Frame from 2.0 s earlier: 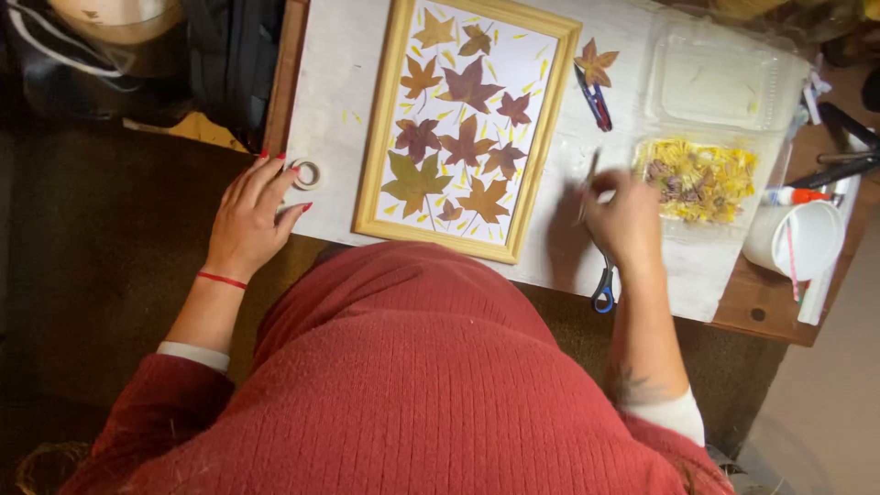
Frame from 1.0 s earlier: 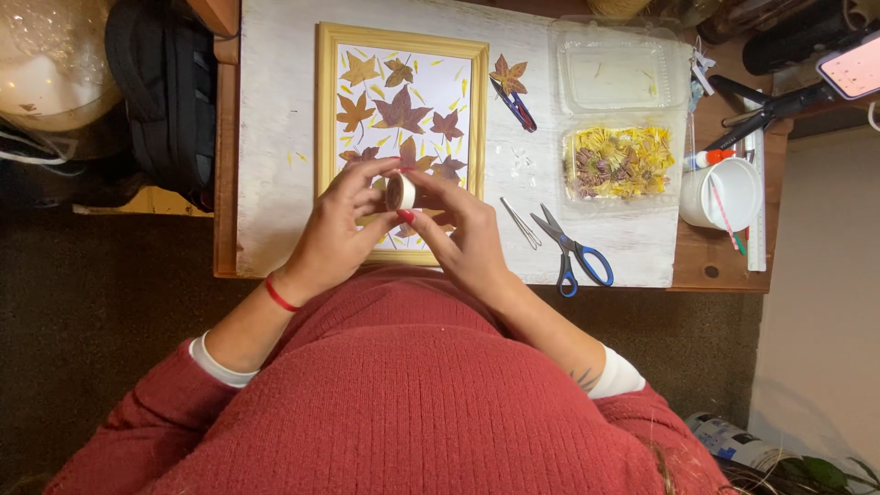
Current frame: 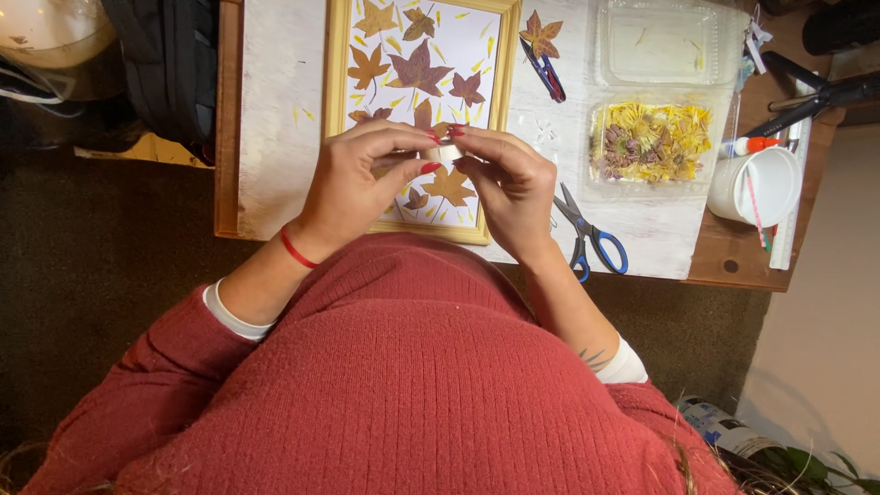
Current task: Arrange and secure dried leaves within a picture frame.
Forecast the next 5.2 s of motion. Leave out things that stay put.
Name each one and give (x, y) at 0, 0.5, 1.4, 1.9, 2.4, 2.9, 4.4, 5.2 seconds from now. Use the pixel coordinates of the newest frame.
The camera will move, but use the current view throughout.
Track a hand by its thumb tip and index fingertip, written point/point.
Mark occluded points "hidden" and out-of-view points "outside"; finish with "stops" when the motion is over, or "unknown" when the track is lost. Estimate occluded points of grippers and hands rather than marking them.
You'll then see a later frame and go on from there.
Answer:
small roll of white tape: (441, 153) (443, 159) (446, 162) (442, 199) (442, 204) (447, 184) (451, 163) (444, 153)
left hand: (423, 164)/(435, 140) (438, 171)/(440, 149) (435, 170)/(443, 151) (433, 176)/(450, 170) (434, 179)/(452, 150) (446, 189)/(457, 160) (444, 182)/(454, 152) (442, 178)/(447, 136)
right hand: (466, 161)/(460, 138) (457, 164)/(451, 132) (482, 167)/(456, 130) (463, 186)/(469, 174) (475, 191)/(471, 172) (465, 181)/(474, 176) (602, 267)/(625, 243) (601, 264)/(627, 243)

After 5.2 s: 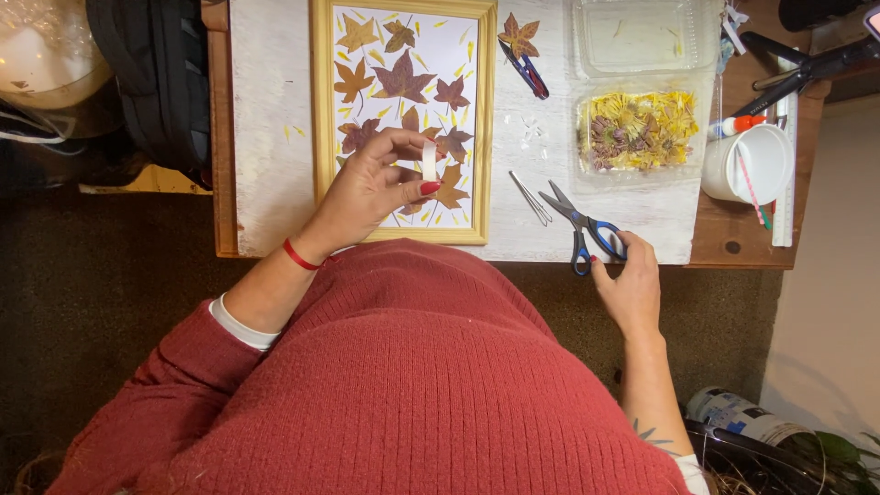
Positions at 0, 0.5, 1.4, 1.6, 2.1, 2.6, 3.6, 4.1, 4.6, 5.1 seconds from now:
small roll of white tape: (429, 164) (427, 162) (434, 168) (433, 170) (431, 180) (432, 184) (431, 194) (416, 192) (278, 195) (272, 198)
blue-handled scissors: (582, 223) (579, 223) (591, 229) (594, 231) (534, 218) (522, 200) (503, 199) (495, 212) (567, 218) (584, 214)
left hand: (429, 188)/(431, 147) (427, 185)/(426, 141) (426, 191)/(429, 148) (426, 194)/(431, 147) (425, 201)/(437, 161) (426, 204)/(440, 167) (429, 213)/(445, 181) (410, 209)/(425, 160) (288, 209)/(275, 157) (287, 200)/(278, 159)
right hand: (598, 259)/(622, 236) (588, 270)/(612, 234) (596, 265)/(621, 226) (579, 268)/(594, 228) (541, 252)/(543, 204) (549, 230)/(536, 186) (539, 223)/(520, 181) (537, 250)/(520, 203) (579, 259)/(597, 219) (588, 248)/(613, 212)

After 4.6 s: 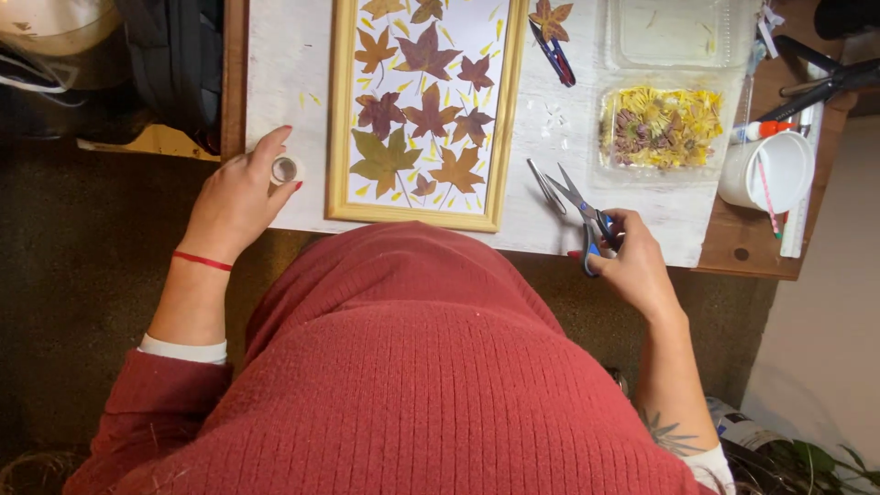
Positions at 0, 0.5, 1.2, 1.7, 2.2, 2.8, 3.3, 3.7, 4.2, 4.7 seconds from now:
metal tweezers: (546, 187) (546, 187) (546, 187) (546, 179) (557, 172) hidden hidden hidden hidden hidden
left hand: (294, 184)/(283, 129) (293, 175)/(286, 131) (344, 150)/(357, 129) (409, 194)/(432, 154) (420, 202)/(439, 146) (431, 173)/(446, 137) (436, 183)/(460, 162) stops
right hand: (587, 256)/(609, 216) (596, 245)/(625, 211) (578, 212)/(591, 196) (540, 200)/(548, 189) (546, 197)/(553, 187) (520, 173)/(532, 157) (467, 185)/(482, 147) stops

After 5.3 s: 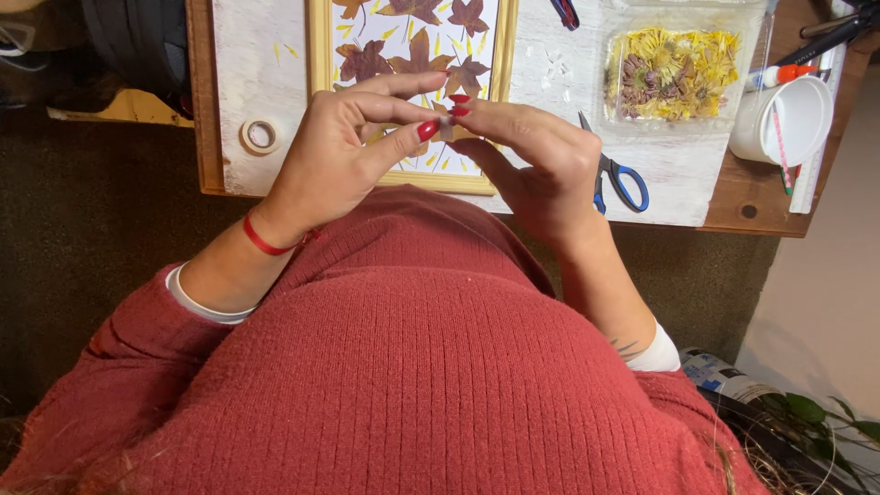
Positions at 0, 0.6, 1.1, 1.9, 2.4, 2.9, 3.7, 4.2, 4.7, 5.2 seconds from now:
small cut piece of tape: (445, 128) (442, 131) (450, 128) (468, 116) (469, 116) (469, 122) (470, 121) (469, 127) (464, 135) hidden
left hand: (427, 133)/(444, 114) (425, 137)/(441, 122) (434, 139)/(455, 118) (440, 146)/(463, 121) (438, 147)/(464, 121) (442, 152)/(466, 127) (441, 148)/(465, 122) (442, 152)/(466, 127) (439, 155)/(461, 130) (435, 161)/(464, 128)
right hand: (457, 142)/(466, 107) (460, 151)/(474, 85) (466, 137)/(482, 72) (488, 134)/(479, 109) (493, 134)/(478, 110) (491, 133)/(478, 117) (493, 134)/(482, 114) (490, 136)/(481, 119) (518, 134)/(490, 91) (538, 163)/(558, 149)

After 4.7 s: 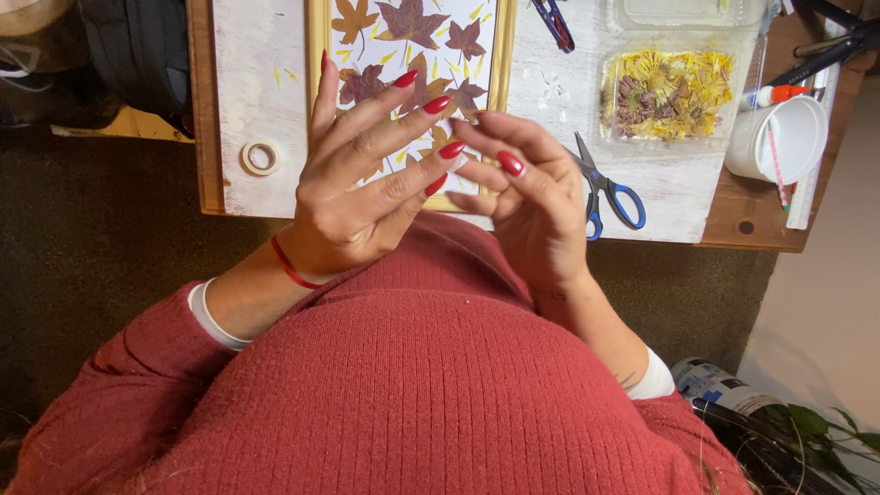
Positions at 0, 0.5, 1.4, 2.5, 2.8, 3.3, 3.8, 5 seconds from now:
metal tweezers: hidden hidden (577, 115) (560, 127) (556, 128) (566, 221) (585, 231) (550, 246)
small cut piece of tape: (458, 162) hidden hidden (448, 170) (451, 157) (430, 145) (441, 154) (439, 149)
left hand: (433, 181)/(455, 159) (430, 188)/(457, 157) (422, 177)/(429, 161) (411, 192)/(425, 185) (425, 191)/(425, 172) (409, 149)/(420, 145) (415, 157)/(428, 151) (417, 154)/(433, 156)
right hand: (511, 161)/(483, 118) (534, 178)/(554, 164) (566, 122)/(566, 103) (523, 144)/(554, 98) (518, 143)/(559, 108) (504, 192)/(546, 176) (515, 184)/(560, 198) (485, 224)/(518, 210)

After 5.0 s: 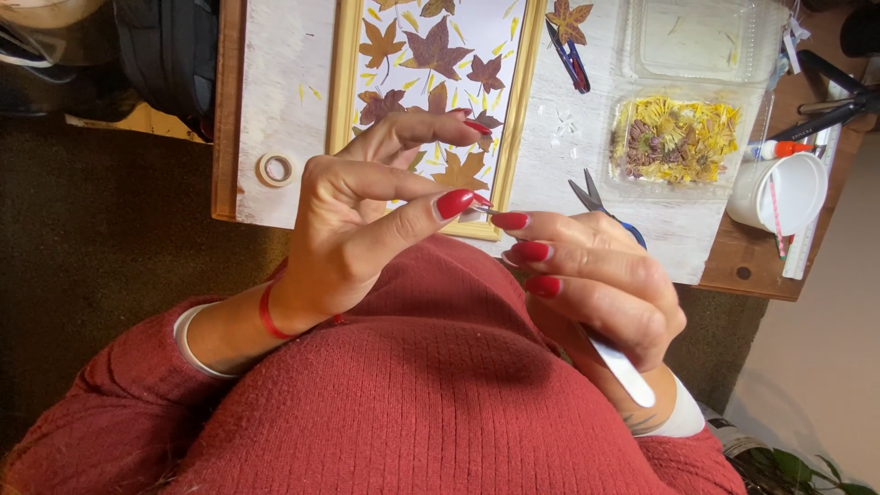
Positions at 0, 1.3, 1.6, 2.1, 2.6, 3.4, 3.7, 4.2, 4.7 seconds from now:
metal tweezers: (577, 316) (516, 313) (518, 305) (538, 301) (536, 306) (554, 242) (550, 250) (609, 109) (609, 105)
small cut piece of tape: (473, 209) (459, 200) (458, 203) (455, 207) (452, 197) (460, 197) (455, 185) (437, 135) (424, 126)
left hand: (450, 210)/(466, 213) (433, 195)/(447, 200) (429, 197)/(446, 198) (433, 204)/(453, 195) (426, 194)/(448, 186) (434, 198)/(456, 188) (430, 187)/(456, 182) (411, 144)/(441, 135) (401, 141)/(425, 122)
right hand: (512, 285)/(549, 279) (486, 279)/(497, 271) (485, 277)/(502, 272) (489, 276)/(516, 254) (493, 287)/(517, 268) (528, 202)/(525, 224) (512, 199)/(524, 226) (604, 115)/(614, 109) (591, 120)/(599, 114)

